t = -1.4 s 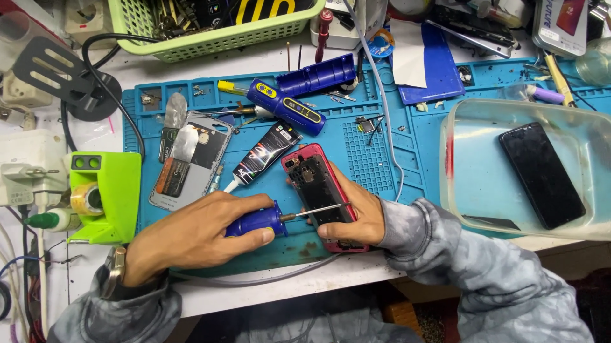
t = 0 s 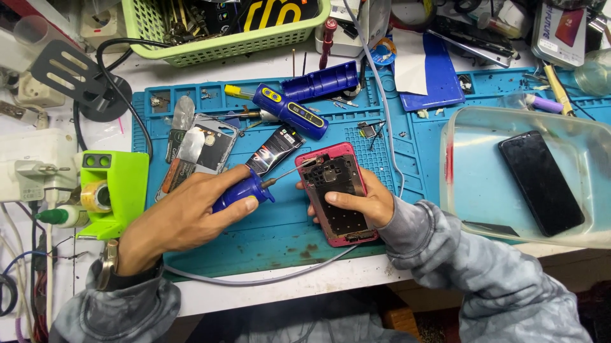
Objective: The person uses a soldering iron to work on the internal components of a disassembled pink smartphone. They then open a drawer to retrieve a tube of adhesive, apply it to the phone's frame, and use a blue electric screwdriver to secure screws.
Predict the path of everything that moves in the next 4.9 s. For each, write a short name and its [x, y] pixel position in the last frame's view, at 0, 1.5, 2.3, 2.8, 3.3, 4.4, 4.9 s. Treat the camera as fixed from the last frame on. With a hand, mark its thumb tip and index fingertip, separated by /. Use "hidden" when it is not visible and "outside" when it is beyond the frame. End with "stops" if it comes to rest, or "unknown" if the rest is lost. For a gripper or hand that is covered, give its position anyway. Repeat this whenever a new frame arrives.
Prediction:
pink smartphone frame: [338, 194] [339, 194] [351, 185] [355, 181] [356, 177] [360, 165] [358, 168]
blue rotary tool with metal rod: [243, 193] [240, 189] [237, 189] [238, 193] [245, 202] [252, 220] [251, 220]
left hand: [254, 202]/[256, 176] [253, 197]/[249, 186] [252, 198]/[249, 185] [251, 204]/[251, 179] [257, 214]/[257, 185] [268, 234]/[261, 224] [268, 233]/[258, 224]
right hand: [327, 196]/[306, 178] [329, 196]/[309, 175] [343, 181]/[321, 163] [349, 176]/[328, 163] [349, 172]/[330, 155] [354, 154]/[339, 139] [355, 154]/[336, 144]

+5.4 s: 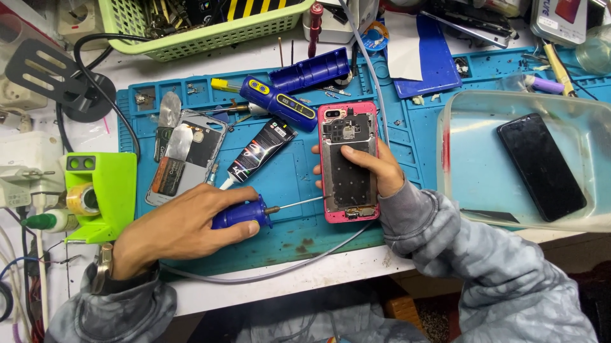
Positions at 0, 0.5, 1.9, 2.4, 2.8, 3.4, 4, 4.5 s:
pink smartphone frame: [349, 162] [349, 161] [341, 172] [342, 172] [342, 171] [341, 171] [344, 168] [346, 163]
blue rotary tool with metal rod: [242, 214] [242, 214] [234, 191] [236, 195] [240, 199] [239, 197] [241, 203] [247, 217]
left hand: [259, 228]/[251, 218] [259, 227]/[250, 218] [248, 201]/[248, 173] [251, 205]/[251, 179] [254, 212]/[253, 182] [254, 209]/[252, 180] [256, 217]/[255, 187] [262, 230]/[258, 217]
right hand: [343, 148]/[323, 139] [342, 149]/[322, 142] [337, 162]/[314, 155] [338, 162]/[315, 163] [338, 161]/[314, 149] [338, 160]/[314, 148] [341, 155]/[317, 146] [345, 146]/[319, 141]

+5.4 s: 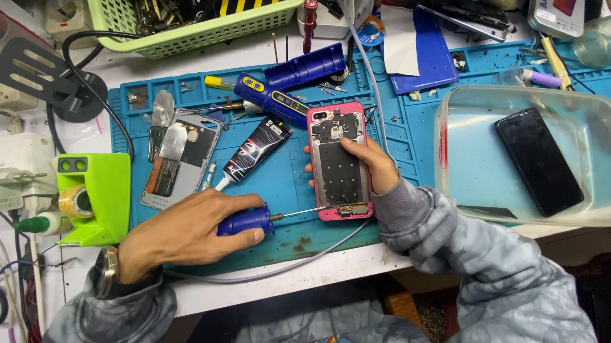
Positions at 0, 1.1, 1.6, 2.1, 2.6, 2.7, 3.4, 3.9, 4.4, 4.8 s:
pink smartphone frame: [341, 162] [341, 164] [339, 164] [338, 165] [336, 165] [335, 166] [323, 173] stops
blue rotary tool with metal rod: [247, 222] [246, 222] [247, 222] [248, 222] [249, 224] [251, 225] [257, 224] [265, 224] [266, 219] [261, 213]
left hand: [265, 235]/[260, 225] [264, 236]/[259, 222] [265, 235]/[258, 223] [265, 235]/[260, 224] [267, 236]/[260, 226] [268, 237]/[261, 228] [274, 235]/[265, 226] [280, 237]/[276, 223] [280, 231]/[280, 211] [276, 224]/[275, 199]
right hand: [341, 138]/[315, 139] [340, 139]/[314, 140] [339, 140]/[313, 140] [338, 142]/[312, 143] [338, 143]/[311, 140] [339, 144]/[309, 140] [329, 157]/[299, 147] [333, 151]/[299, 146] [355, 141]/[299, 149] [359, 144]/[295, 150]

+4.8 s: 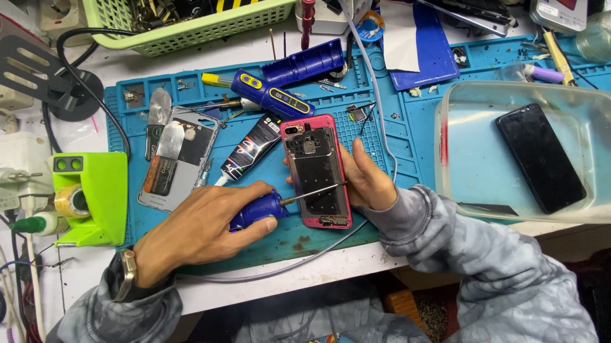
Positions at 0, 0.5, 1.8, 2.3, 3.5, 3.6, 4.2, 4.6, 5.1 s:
pink smartphone frame: [317, 171] [317, 172] [309, 173] [308, 173] [305, 173] stops
blue rotary tool with metal rod: [259, 212] [248, 198] [251, 201] [249, 196] [240, 188] stops
left hand: [273, 223]/[273, 198] [264, 210]/[261, 184] [266, 210]/[264, 185] [264, 208]/[261, 180] [257, 198]/[251, 165] [256, 197]/[250, 161] [255, 196]/[249, 162] [258, 199]/[252, 166] [256, 200]/[252, 169]
right hand: [357, 141]/[293, 147] [358, 142]/[293, 145] [355, 152]/[301, 141] [353, 155]/[301, 143] [352, 159]/[301, 141] [352, 159]/[303, 141] [353, 156]/[306, 140] [351, 160]/[300, 141] [313, 207]/[294, 145]

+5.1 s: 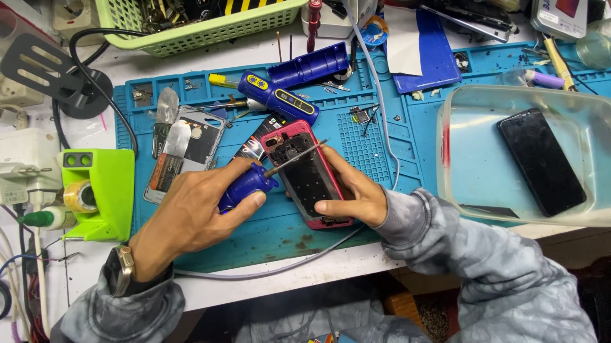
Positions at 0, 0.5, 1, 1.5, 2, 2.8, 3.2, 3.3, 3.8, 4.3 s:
blue rotary tool with metal rod: [246, 187] [244, 188] [245, 188] [240, 185] [237, 182] [236, 182] [232, 179] stops
left hand: [261, 198]/[257, 168] [259, 199]/[256, 168] [260, 200]/[255, 166] [256, 196]/[253, 163] [253, 193]/[248, 160] [251, 192]/[244, 166] [249, 190]/[240, 168] stops
right hand: [317, 206]/[299, 145] [317, 193]/[303, 144] [317, 191]/[304, 142] [318, 191]/[305, 140] [319, 191]/[305, 139] [318, 193]/[305, 140] [318, 193]/[303, 140] [318, 192]/[304, 140] [320, 190]/[304, 140] [322, 186]/[305, 142]

